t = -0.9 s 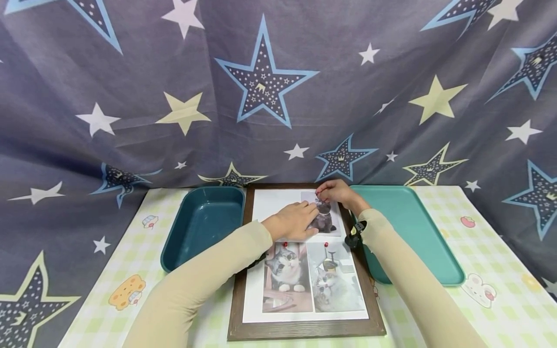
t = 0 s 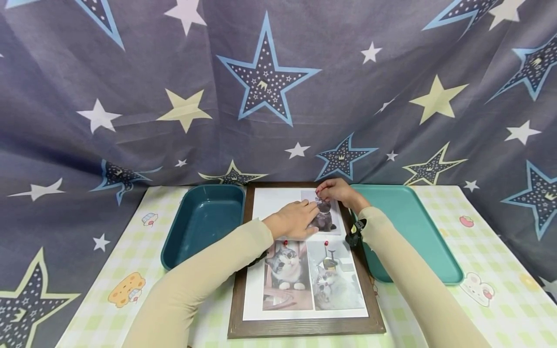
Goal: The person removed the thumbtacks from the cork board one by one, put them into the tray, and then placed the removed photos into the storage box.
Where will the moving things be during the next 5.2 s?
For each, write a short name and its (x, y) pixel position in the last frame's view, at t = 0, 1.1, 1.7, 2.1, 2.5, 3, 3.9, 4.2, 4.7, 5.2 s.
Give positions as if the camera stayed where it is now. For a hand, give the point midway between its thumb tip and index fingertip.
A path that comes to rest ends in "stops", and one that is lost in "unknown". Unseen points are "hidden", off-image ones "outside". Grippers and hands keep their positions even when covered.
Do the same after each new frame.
red thumbtack: (317, 192) (317, 193) (318, 192) (318, 191) (318, 191) (318, 191) (318, 190) (318, 189) (318, 187) (323, 182)
right hand: (312, 193) (310, 193) (310, 194) (309, 193) (310, 193) (310, 192) (311, 190) (310, 191) (311, 188) (317, 183)

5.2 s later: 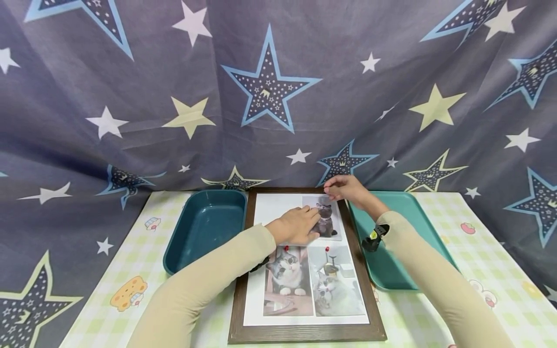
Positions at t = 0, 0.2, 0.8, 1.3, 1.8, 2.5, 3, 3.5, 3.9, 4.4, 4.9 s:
red thumbtack: (325, 188) (328, 186) (342, 184) (357, 184) (369, 187) (385, 192) (389, 197) (387, 202) (386, 205) stops
right hand: (318, 188) (321, 187) (336, 183) (349, 185) (361, 187) (376, 192) (379, 195) (379, 200) (377, 204) stops

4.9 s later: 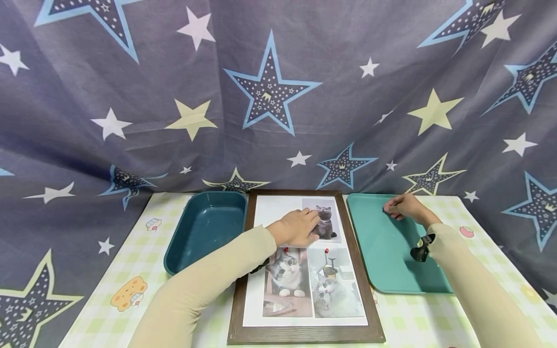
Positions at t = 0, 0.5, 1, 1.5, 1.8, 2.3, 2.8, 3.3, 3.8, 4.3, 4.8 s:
right hand: (376, 208) (376, 208) (375, 208) (375, 208) (375, 208) (376, 207) (375, 205) (369, 195) (347, 186) (330, 188) (326, 193)

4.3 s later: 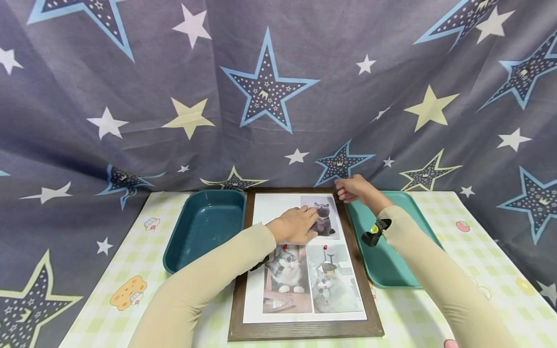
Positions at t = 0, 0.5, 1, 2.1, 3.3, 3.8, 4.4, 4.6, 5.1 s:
right hand: (328, 186) (324, 190) (323, 190) (324, 193) (327, 199) (326, 201) stops

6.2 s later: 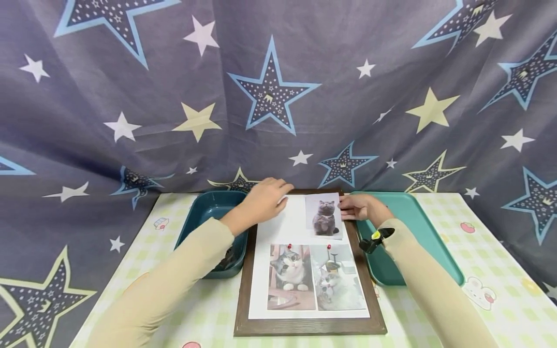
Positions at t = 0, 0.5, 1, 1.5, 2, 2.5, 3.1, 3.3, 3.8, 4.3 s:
dark gray cat photo: (324, 216) (324, 213) (323, 206) (318, 205) (314, 204) (307, 202) (301, 201) (296, 201) (284, 201) (273, 203)
left hand: (284, 192) (233, 185) (192, 195) (184, 205) stops
right hand: (330, 202) (331, 199) (331, 193) (325, 190) (322, 189) (314, 187) (309, 185) (304, 185) (293, 184) (281, 185)

